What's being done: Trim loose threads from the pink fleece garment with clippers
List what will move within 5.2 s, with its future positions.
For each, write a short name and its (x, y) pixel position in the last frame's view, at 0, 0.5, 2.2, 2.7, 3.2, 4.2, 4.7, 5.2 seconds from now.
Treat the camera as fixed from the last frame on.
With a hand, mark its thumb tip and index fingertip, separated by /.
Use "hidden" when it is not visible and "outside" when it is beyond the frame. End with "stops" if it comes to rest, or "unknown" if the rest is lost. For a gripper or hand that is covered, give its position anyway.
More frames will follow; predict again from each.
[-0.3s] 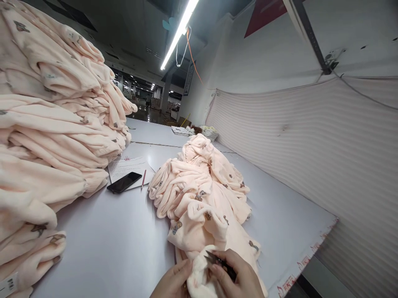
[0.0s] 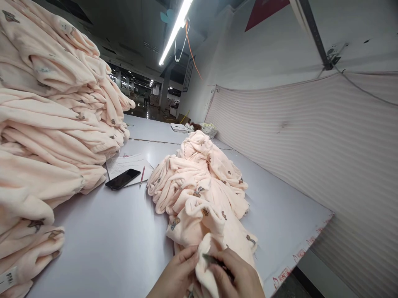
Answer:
black thread clippers: (219, 265) (222, 266) (211, 249) (210, 254) (209, 262) (219, 263) (228, 250) (216, 264)
left hand: (203, 251)/(210, 245) (201, 231)/(203, 223) unknown
right hand: (217, 262)/(212, 256) (221, 270)/(215, 267) (210, 251)/(208, 251) (204, 251)/(201, 247) (205, 263)/(201, 258) (215, 267)/(211, 267) (226, 252)/(222, 251) (218, 270)/(212, 265)

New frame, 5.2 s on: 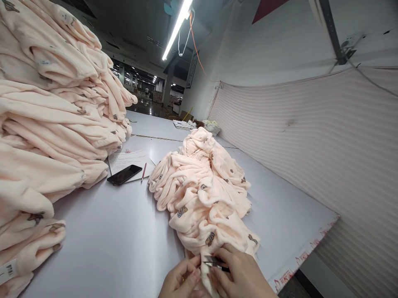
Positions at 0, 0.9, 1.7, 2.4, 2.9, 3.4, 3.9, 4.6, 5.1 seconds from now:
black thread clippers: (216, 263) (230, 249) (231, 247) (237, 260) (233, 266) (235, 265) outside (223, 279) (229, 245)
pink fleece garment: (211, 234) (210, 233) (214, 229) (219, 237) (220, 237) (220, 238) (221, 242) (219, 238) (217, 232)
left hand: (200, 268)/(198, 282) (133, 231)/(131, 241) (205, 266)/(212, 255) (222, 262)/(221, 244) (222, 257)/(223, 241) (223, 251)/(223, 238) (209, 249)/(209, 244) (213, 284)/(209, 277) (203, 278)/(211, 267)
right hand: (219, 270)/(212, 265) (226, 250)/(226, 256) (226, 251)/(221, 245) (230, 258)/(224, 253) (233, 264)/(225, 256) (235, 263)/(227, 254) outside (220, 289)/(216, 274) (232, 248)/(227, 246)

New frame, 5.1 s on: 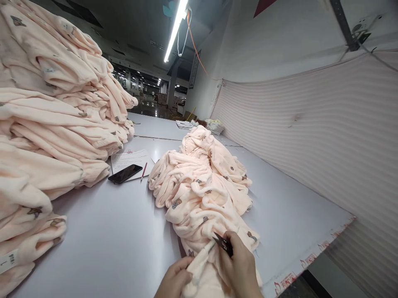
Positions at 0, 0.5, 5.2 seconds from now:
black thread clippers: (223, 243) (215, 262) (199, 250)
pink fleece garment: (210, 230) (210, 229) (182, 232)
left hand: (194, 276)/(203, 265) (197, 255)/(205, 251) (175, 226)/(186, 227)
right hand: (225, 247)/(221, 245) (209, 266)/(206, 260) (196, 250)/(194, 238)

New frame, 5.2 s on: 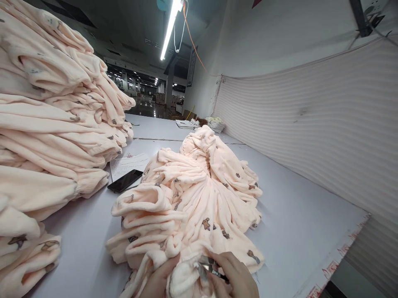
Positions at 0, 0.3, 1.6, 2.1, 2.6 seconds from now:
black thread clippers: (214, 270) (214, 260) (219, 256) (210, 260) (220, 258)
right hand: (210, 270)/(207, 255) (208, 262)/(203, 251) (212, 259)/(206, 247) (203, 258)/(198, 248) (211, 258)/(207, 251)

